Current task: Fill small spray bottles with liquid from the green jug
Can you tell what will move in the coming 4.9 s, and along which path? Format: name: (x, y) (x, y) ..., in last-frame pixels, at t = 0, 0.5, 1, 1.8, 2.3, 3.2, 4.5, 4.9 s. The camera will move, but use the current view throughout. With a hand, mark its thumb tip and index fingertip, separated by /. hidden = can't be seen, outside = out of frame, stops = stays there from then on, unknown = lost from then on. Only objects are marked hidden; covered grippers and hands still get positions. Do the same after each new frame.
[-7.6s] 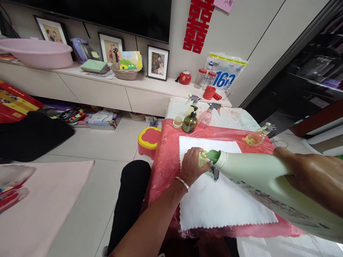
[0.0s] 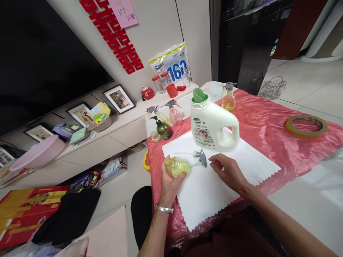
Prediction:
grey and green trigger spray head: (201, 158) (201, 158) (200, 157) (208, 164) (212, 160) (227, 146) (170, 153) (171, 154)
left hand: (184, 171)/(170, 158) (191, 174)/(172, 162) stops
right hand: (213, 163)/(210, 162) (208, 160)/(205, 157) (202, 164)/(200, 154) (209, 170)/(210, 164) (217, 163)/(213, 159) (221, 154)/(231, 123) (173, 162)/(171, 153) (173, 165)/(173, 158)

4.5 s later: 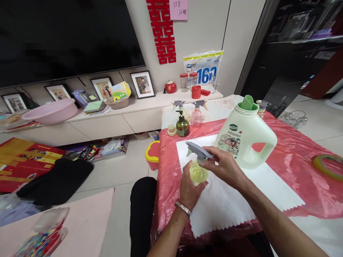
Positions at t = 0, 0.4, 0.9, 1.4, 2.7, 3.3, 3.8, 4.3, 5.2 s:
grey and green trigger spray head: (198, 151) (199, 152) (200, 152) (200, 153) (201, 154) (201, 156) (202, 156) (201, 157) (200, 158)
right hand: (200, 161)/(197, 152) (200, 164)/(197, 157) (197, 164)/(197, 158) (201, 163)/(195, 157) (200, 164)/(197, 157) (198, 166)/(195, 160) (197, 168)/(196, 159) (200, 169)/(195, 160) (200, 168)/(198, 157)

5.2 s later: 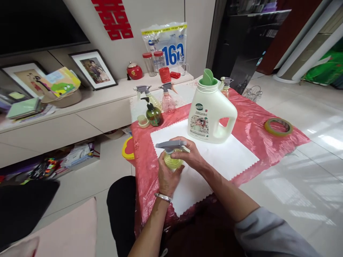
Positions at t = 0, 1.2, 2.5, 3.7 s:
yellow ribbed spray bottle: (173, 159) (174, 159) (175, 159) (183, 159)
right hand: (171, 156)/(169, 145) (174, 154)/(166, 137) (170, 157)/(169, 137) (184, 170)/(180, 148)

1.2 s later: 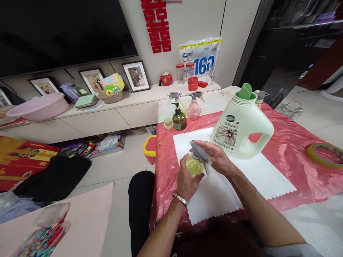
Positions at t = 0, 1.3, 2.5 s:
yellow ribbed spray bottle: (195, 164) (195, 165) (204, 166)
right hand: (199, 159)/(192, 142) (195, 161)/(194, 142) (205, 177)/(203, 155)

